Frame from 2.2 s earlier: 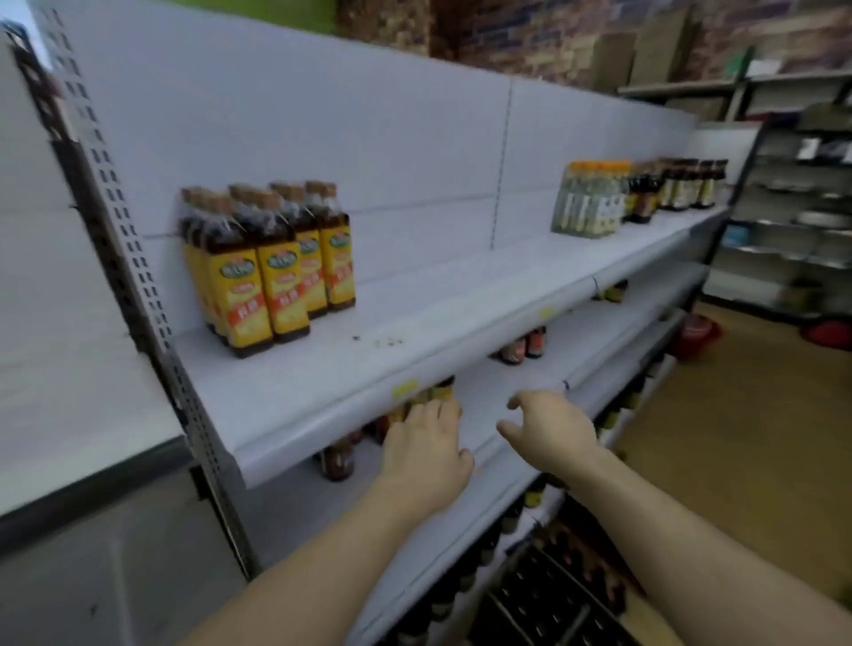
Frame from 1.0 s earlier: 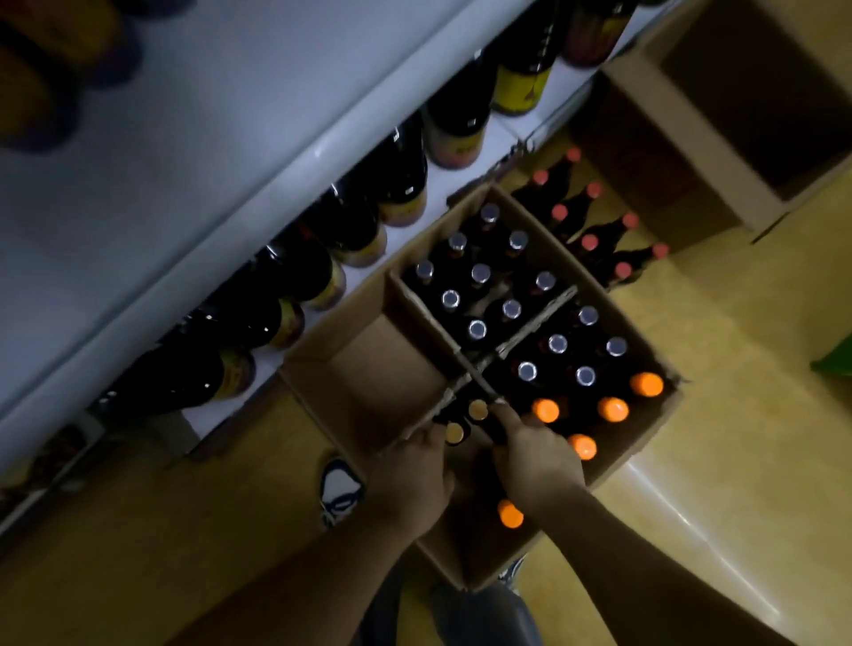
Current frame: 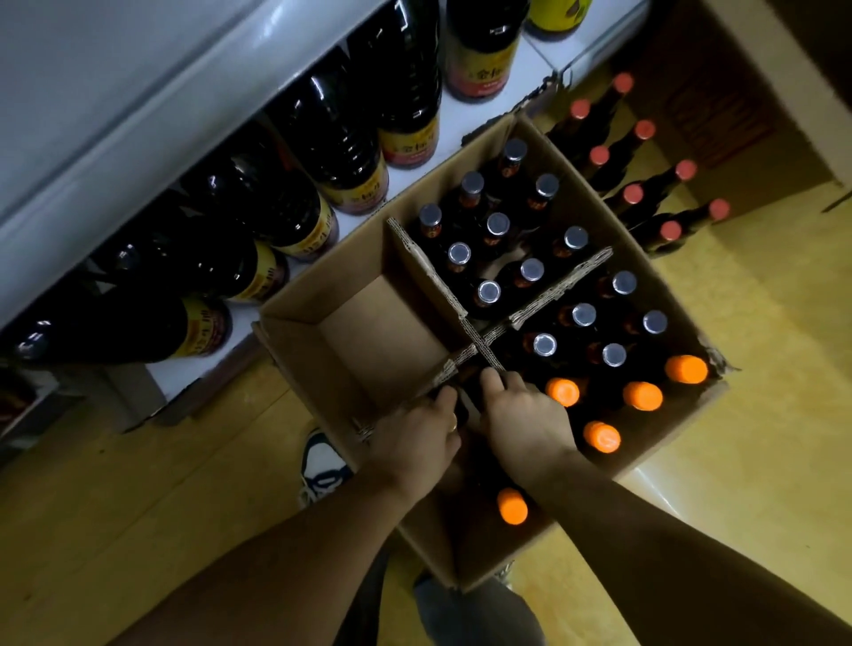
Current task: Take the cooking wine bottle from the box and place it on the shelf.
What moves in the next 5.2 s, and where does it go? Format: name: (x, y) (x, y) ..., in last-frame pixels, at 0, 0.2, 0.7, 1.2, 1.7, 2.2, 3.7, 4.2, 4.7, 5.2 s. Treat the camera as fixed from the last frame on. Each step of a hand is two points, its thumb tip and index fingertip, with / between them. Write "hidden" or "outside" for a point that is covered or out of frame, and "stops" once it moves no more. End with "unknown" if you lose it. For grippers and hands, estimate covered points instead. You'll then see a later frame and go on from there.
yellow-label cooking wine bottle: (453, 424) (455, 435) (467, 603) hidden hidden hidden hidden hidden hidden hidden
yellow-label cooking wine bottle: (481, 404) (485, 408) (563, 524) hidden hidden hidden hidden hidden hidden hidden
left hand: (462, 425)/(456, 396) (462, 438)/(453, 405) (483, 610)/(459, 508) unknown
right hand: (478, 402)/(486, 375) (495, 408)/(498, 376) (602, 492)/(585, 405) unknown

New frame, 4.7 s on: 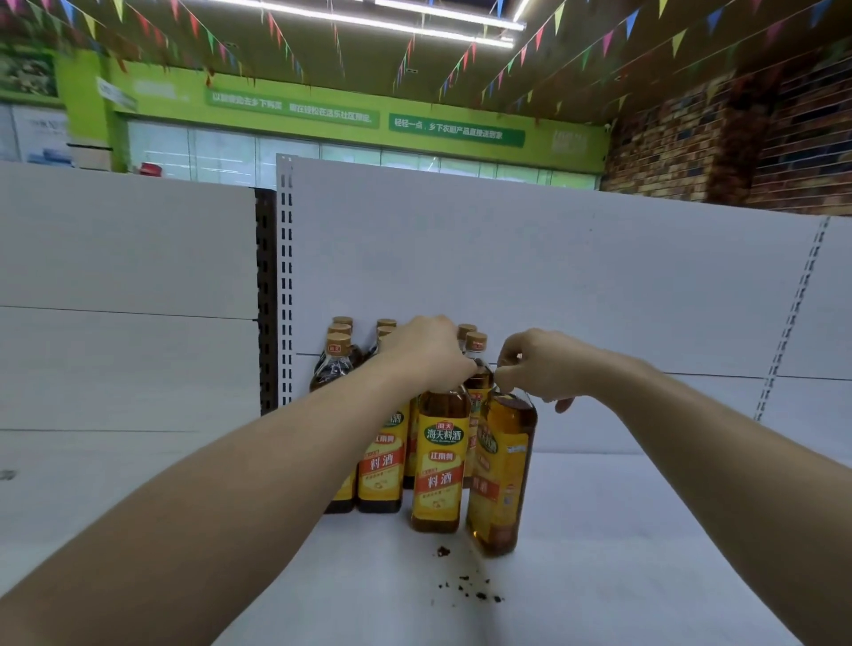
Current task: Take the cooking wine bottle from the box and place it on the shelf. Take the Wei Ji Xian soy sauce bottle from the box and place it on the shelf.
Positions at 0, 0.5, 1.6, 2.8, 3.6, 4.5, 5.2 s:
yellow-label cooking wine bottle: (501, 465) (491, 451) (477, 441) stops
left hand: (468, 356)/(448, 358) (445, 357)/(436, 362) (458, 353)/(433, 327) outside outside outside unknown
right hand: (500, 376)/(504, 373) (512, 376)/(486, 364) (507, 401)/(475, 350) outside outside outside outside

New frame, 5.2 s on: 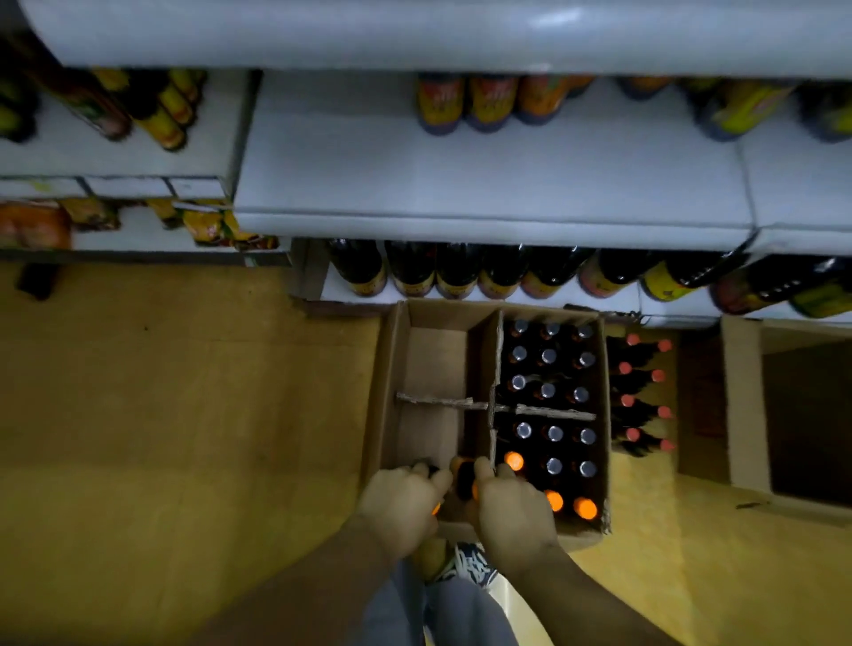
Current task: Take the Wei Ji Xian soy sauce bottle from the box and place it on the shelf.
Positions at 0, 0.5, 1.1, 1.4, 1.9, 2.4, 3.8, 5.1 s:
orange-capped soy sauce bottle: (429, 486) (469, 509) hidden hidden hidden hidden hidden hidden
orange-capped soy sauce bottle: (469, 481) (622, 541) hidden hidden hidden hidden hidden hidden
left hand: (429, 506)/(443, 471) (496, 546)/(483, 466) unknown
right hand: (478, 492)/(478, 462) (592, 532)/(598, 439) unknown

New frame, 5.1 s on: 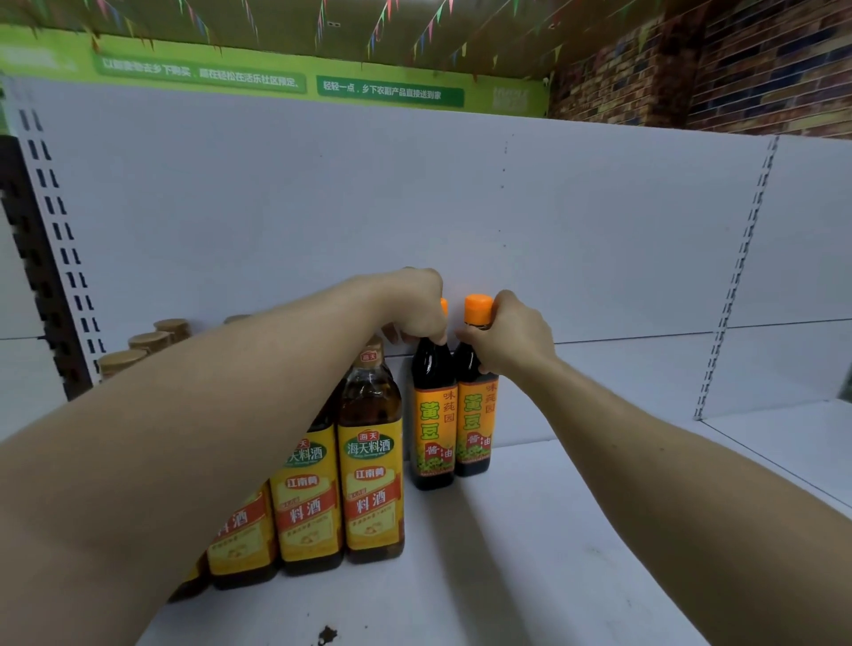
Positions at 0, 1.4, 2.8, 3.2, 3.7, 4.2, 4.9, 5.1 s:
orange-capped soy sauce bottle: (433, 409) (506, 492) stops
orange-capped soy sauce bottle: (475, 400) (544, 468) stops
left hand: (441, 335)/(425, 320) (591, 408)/(548, 375) unknown
right hand: (462, 327)/(490, 315) (679, 450)/(683, 457) unknown

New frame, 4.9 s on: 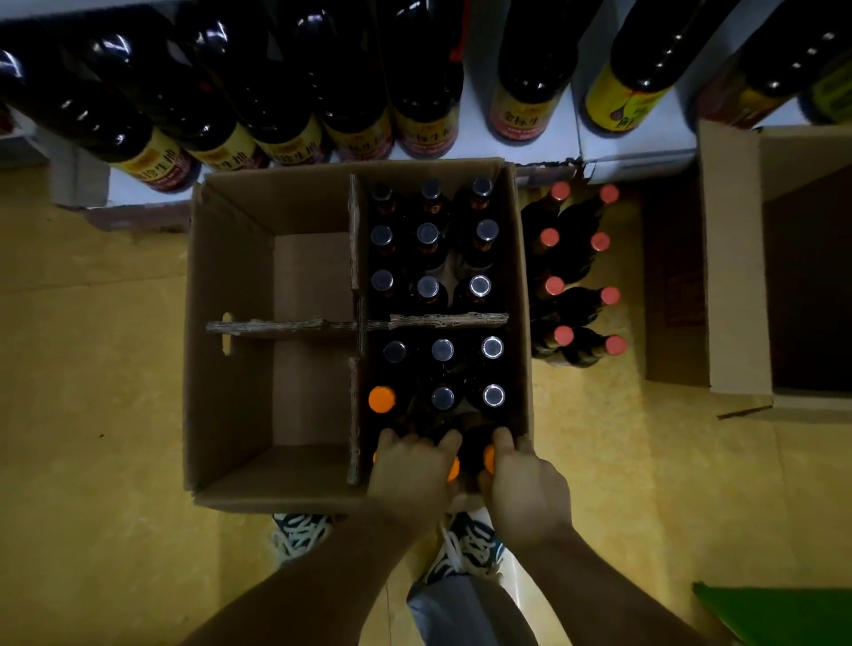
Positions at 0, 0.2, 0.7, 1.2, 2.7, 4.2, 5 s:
orange-capped soy sauce bottle: (450, 461) (448, 473) outside hidden hidden hidden hidden
orange-capped soy sauce bottle: (487, 454) (493, 461) (586, 607) hidden hidden hidden hidden
left hand: (460, 468)/(455, 434) (464, 479)/(456, 441) outside/(456, 550) unknown
right hand: (491, 465)/(496, 440) (499, 472)/(507, 450) outside/(608, 504) unknown

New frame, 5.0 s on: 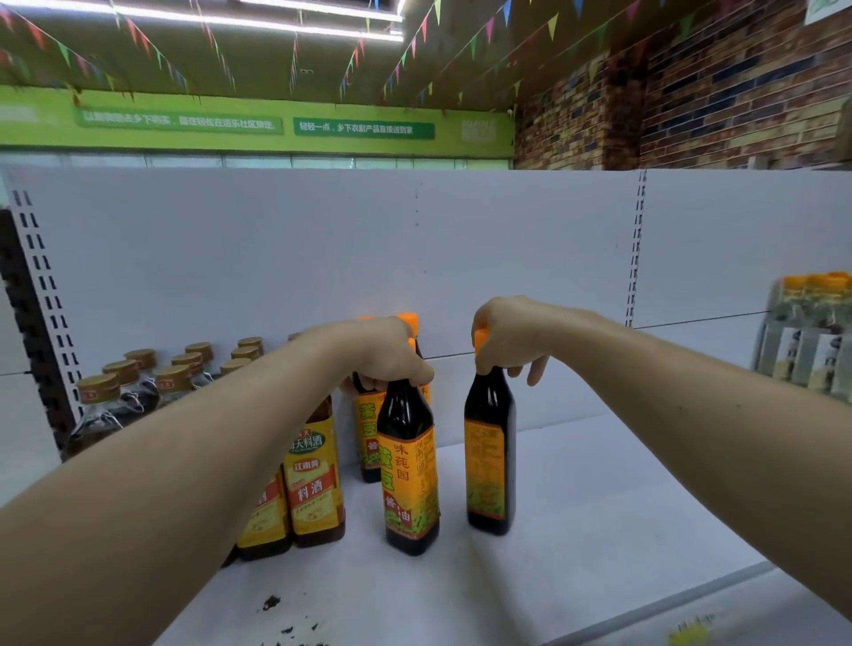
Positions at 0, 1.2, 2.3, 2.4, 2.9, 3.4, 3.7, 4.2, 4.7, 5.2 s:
orange-capped soy sauce bottle: (407, 459) (407, 461) (385, 443) (382, 441) (376, 432) (375, 429) (374, 428) (375, 421) stops
orange-capped soy sauce bottle: (490, 444) (469, 410) (447, 394) stops
left hand: (419, 379)/(405, 359) (420, 378)/(408, 353) (391, 362)/(373, 361) (388, 360)/(368, 363) (380, 363)/(363, 365) (373, 360)/(361, 366) (377, 355)/(351, 332) (439, 469)/(409, 445) outside outside
right hand: (484, 367)/(481, 346) (459, 349)/(470, 329) (462, 387)/(478, 349) (467, 399)/(483, 362) (469, 433)/(477, 412) (471, 458)/(479, 435) (480, 469)/(489, 442) (533, 535)/(538, 499) outside outside

